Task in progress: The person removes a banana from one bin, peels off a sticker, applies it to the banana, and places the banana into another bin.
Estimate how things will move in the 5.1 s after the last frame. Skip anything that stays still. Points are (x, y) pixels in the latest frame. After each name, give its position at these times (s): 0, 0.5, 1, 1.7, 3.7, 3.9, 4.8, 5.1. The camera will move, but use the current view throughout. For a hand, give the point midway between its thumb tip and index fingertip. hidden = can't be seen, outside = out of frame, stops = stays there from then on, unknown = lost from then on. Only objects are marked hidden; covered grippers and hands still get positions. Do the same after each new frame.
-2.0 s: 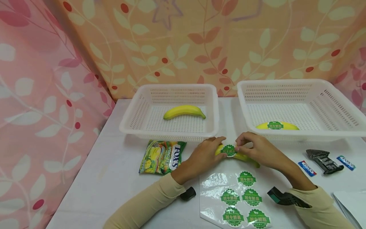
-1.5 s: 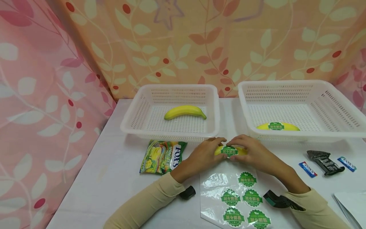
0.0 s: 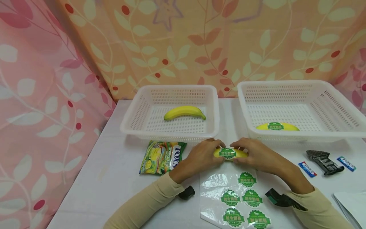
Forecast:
yellow banana: (235, 153) (252, 159) (293, 143) (294, 139) (276, 118) stops
round green sticker: (228, 153) (251, 157) (292, 141) (295, 137) (273, 116) stops
left hand: (224, 154) (228, 150) (244, 151) (256, 125) stops
right hand: (231, 156) (255, 160) (295, 144) (299, 138) (281, 116) (281, 115) (267, 127) (266, 133)

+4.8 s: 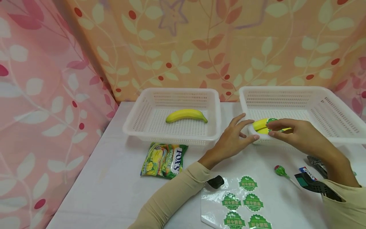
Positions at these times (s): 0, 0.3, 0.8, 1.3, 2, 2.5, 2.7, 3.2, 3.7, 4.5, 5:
left hand: (257, 129) (257, 129) (249, 142) (175, 130) (140, 125) stops
right hand: (268, 131) (267, 137) (267, 138) (267, 138) (266, 138) (266, 138) (265, 137) (227, 119) (191, 111) (188, 111) (189, 118)

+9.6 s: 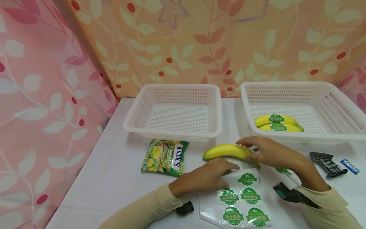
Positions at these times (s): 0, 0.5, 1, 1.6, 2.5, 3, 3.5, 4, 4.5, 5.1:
round green sticker: (248, 179) (239, 167) (238, 165) (247, 159) (231, 154) (229, 151) (228, 151) (225, 154) stops
glossy white sticker sheet: (231, 197) (226, 190) (227, 187) (230, 195) stops
left hand: (234, 180) (230, 171) (229, 168) (232, 173) (229, 148) (228, 149) (225, 151) (225, 152) (224, 153) (222, 158)
right hand: (239, 153) (243, 169) (241, 171) (244, 165) (236, 156) (233, 150) (232, 150) (230, 154) (225, 156) (225, 158)

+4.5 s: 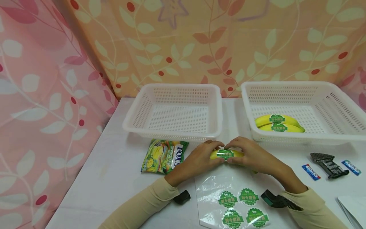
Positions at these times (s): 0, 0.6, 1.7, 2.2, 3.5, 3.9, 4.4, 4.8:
yellow banana: (231, 155) (230, 156) (230, 158) (244, 161) (298, 144) (296, 117) (286, 96) (283, 103)
round green sticker: (225, 154) (224, 156) (223, 157) (243, 159) (297, 143) (296, 115) (283, 94) (278, 101)
left hand: (225, 154) (223, 158) (222, 160) (228, 154) (259, 124) stops
right hand: (225, 157) (225, 159) (225, 160) (249, 163) (302, 145) (302, 119) (290, 98) (288, 103)

